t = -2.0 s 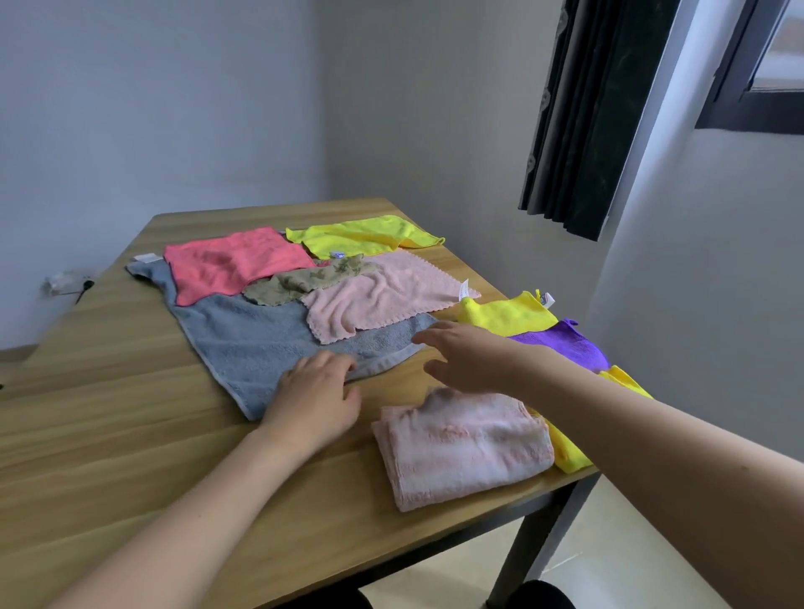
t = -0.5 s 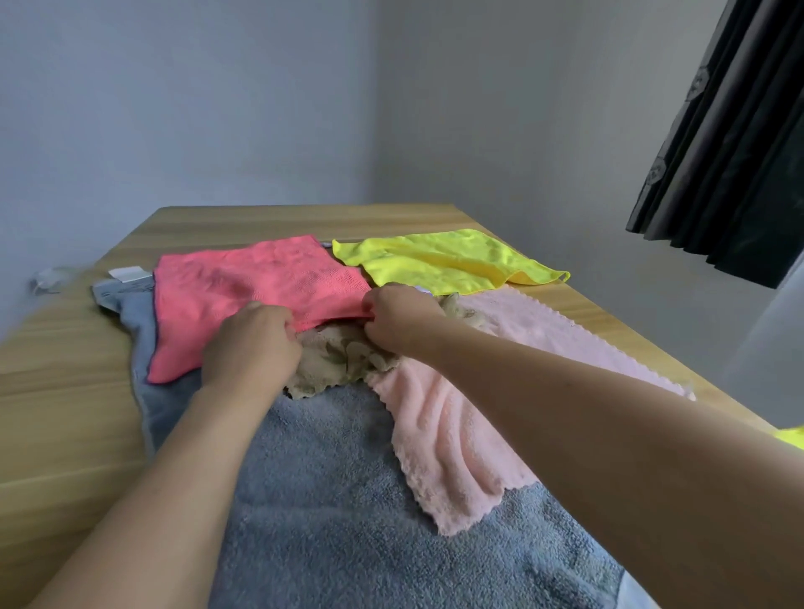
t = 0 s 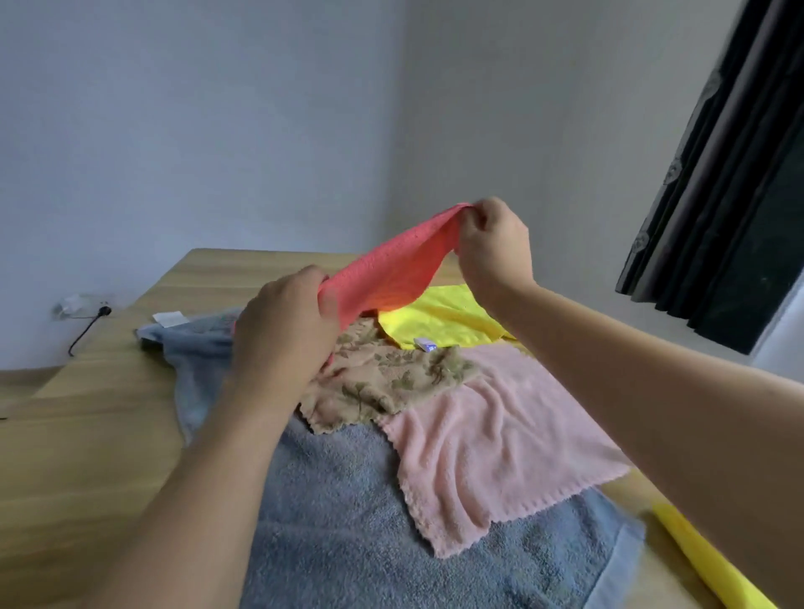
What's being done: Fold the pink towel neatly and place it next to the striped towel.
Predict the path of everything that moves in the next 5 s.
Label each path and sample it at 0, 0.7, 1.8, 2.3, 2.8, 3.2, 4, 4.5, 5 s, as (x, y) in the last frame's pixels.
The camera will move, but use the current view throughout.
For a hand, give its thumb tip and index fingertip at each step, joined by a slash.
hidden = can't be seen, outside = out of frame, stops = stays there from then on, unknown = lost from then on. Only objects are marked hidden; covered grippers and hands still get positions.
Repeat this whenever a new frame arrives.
coral pink towel: (383, 274) hidden hidden hidden hidden hidden hidden hidden outside
right hand: (475, 215)/(460, 226) outside unknown

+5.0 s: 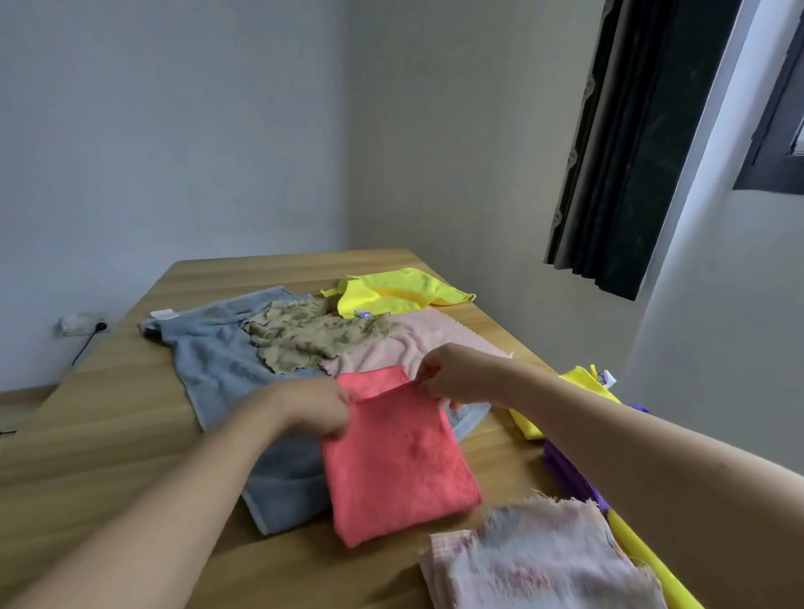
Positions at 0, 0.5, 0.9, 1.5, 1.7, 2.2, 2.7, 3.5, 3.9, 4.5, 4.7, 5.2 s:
coral pink towel: (400, 458) (400, 444) (403, 445) (396, 412) (401, 404) (402, 390) (404, 384) (406, 361) (410, 369) (412, 372) (413, 377) (421, 367)
left hand: (338, 431)/(337, 428) (368, 387)/(364, 390) (385, 383)/(383, 381) (380, 347)/(389, 341) (380, 341)/(385, 336) (388, 326)/(392, 322) (382, 323)/(392, 318) (384, 307)/(389, 300) (394, 311)/(395, 310) (397, 306)/(392, 301) (407, 309)/(398, 294) (392, 328)/(380, 324)
right hand: (427, 386)/(419, 391) (436, 386)/(434, 397) (434, 377)/(430, 380) (451, 325)/(443, 317) (464, 322)/(443, 323) (467, 322)/(443, 312) (457, 298)/(439, 304) (440, 303)/(442, 296) (449, 304)/(447, 293) (427, 313)/(443, 299) (447, 314)/(438, 269) (493, 319)/(488, 308)

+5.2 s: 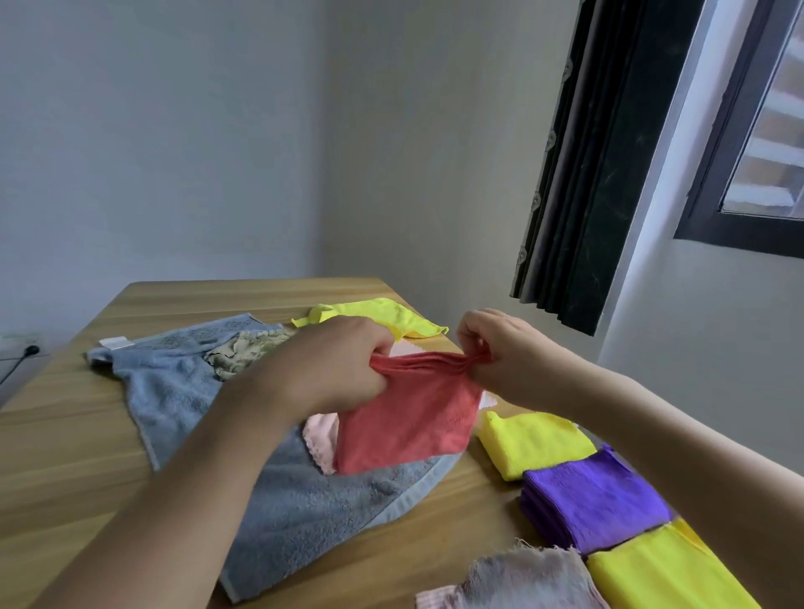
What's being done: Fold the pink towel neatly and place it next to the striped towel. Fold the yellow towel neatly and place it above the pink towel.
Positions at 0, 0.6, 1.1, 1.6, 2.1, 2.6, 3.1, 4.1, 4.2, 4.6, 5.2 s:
coral pink towel: (408, 413) hidden (515, 529) (421, 453) (437, 464) (491, 538) outside stops
left hand: (378, 372)/(367, 369) (367, 404)/(379, 409) (380, 492)/(372, 480) (355, 446)/(364, 436) (371, 434)/(371, 428) (422, 497)/(433, 502) (374, 468)/(372, 468) (318, 349)/(325, 340) (320, 354)/(327, 344) (321, 352)/(324, 351) (328, 352)/(332, 348)
right hand: (477, 363)/(474, 355) (464, 391)/(455, 391) (449, 472)/(457, 484) (441, 453)/(435, 449) (452, 424)/(440, 420) (498, 485)/(494, 490) (438, 440)/(423, 432) (392, 348)/(386, 341) (391, 333)/(381, 328) (376, 352)/(370, 348) (367, 348)/(368, 348)

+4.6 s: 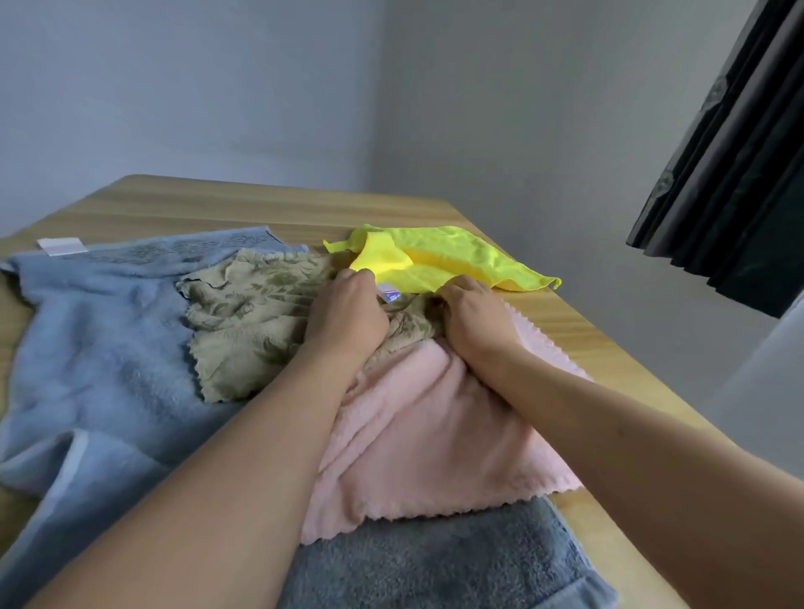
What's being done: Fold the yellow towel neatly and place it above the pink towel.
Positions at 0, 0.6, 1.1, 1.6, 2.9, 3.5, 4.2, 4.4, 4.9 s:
yellow towel with a tag: (433, 259) (437, 257) (448, 245) (437, 266) hidden hidden hidden hidden hidden
left hand: (363, 296)/(368, 295) (374, 297)/(381, 291) (384, 220)/(414, 177) (389, 181)/(407, 154) unknown
right hand: (451, 307)/(440, 298) (437, 298)/(436, 298) (442, 301)/(441, 300) (462, 280)/(464, 289) unknown

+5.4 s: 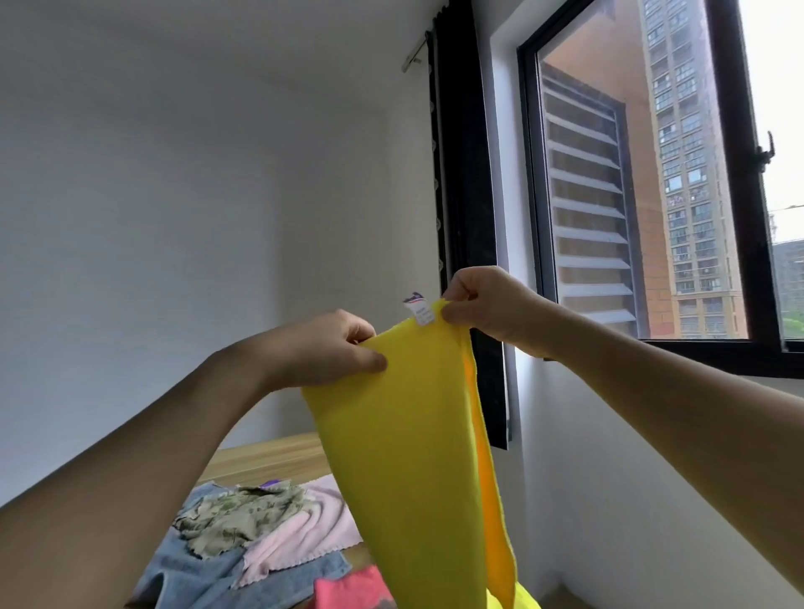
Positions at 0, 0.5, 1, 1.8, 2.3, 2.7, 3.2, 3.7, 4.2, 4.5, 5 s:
yellow towel with a tag: (415, 465) (435, 461) (364, 425) (342, 417) (337, 502) (302, 438) (283, 497) (296, 545) (298, 565) (300, 576) (292, 557)
left hand: (392, 357)/(392, 361) (344, 355)/(343, 367) (322, 301)/(329, 256) (284, 311)/(283, 320) (286, 374)/(294, 377) (254, 405)/(258, 413) (244, 421)/(246, 421) (251, 545)/(254, 539) (256, 541)/(249, 549) (254, 551)/(253, 544) (263, 522)/(259, 516)
right hand: (442, 316)/(451, 313) (462, 328)/(471, 326) (447, 316)/(444, 296) (428, 338)/(421, 337) (396, 381)/(389, 380) (360, 409)/(350, 404) (352, 412)/(350, 414) (341, 509)/(344, 519) (328, 512)/(338, 520) (318, 515)/(327, 519) (324, 524)/(321, 518)

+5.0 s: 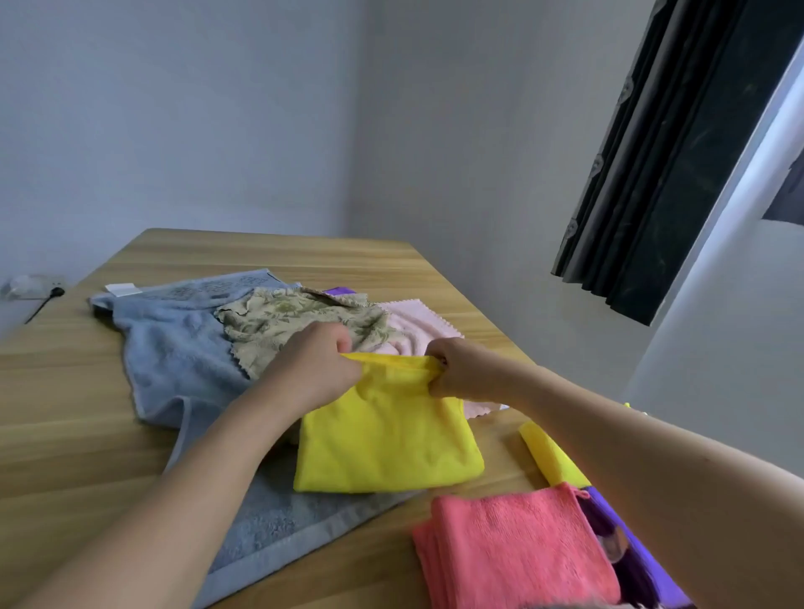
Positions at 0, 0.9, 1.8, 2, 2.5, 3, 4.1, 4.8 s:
yellow towel with a tag: (388, 428) (412, 442) (413, 433) (403, 428) (428, 416) (398, 493) (462, 424) (458, 464)
left hand: (344, 366)/(338, 357) (373, 492)/(389, 496) (380, 431)/(397, 418) (381, 417)/(388, 386) (350, 385)/(357, 372) (365, 486)/(357, 488) (422, 378)/(416, 373) (360, 434)/(370, 435)
right hand: (437, 387)/(434, 378) (459, 437)/(480, 435) (416, 476)/(412, 451) (403, 441)/(431, 439) (436, 394)/(433, 377) (454, 496)/(479, 493) (489, 391)/(484, 392) (491, 438)/(478, 439)

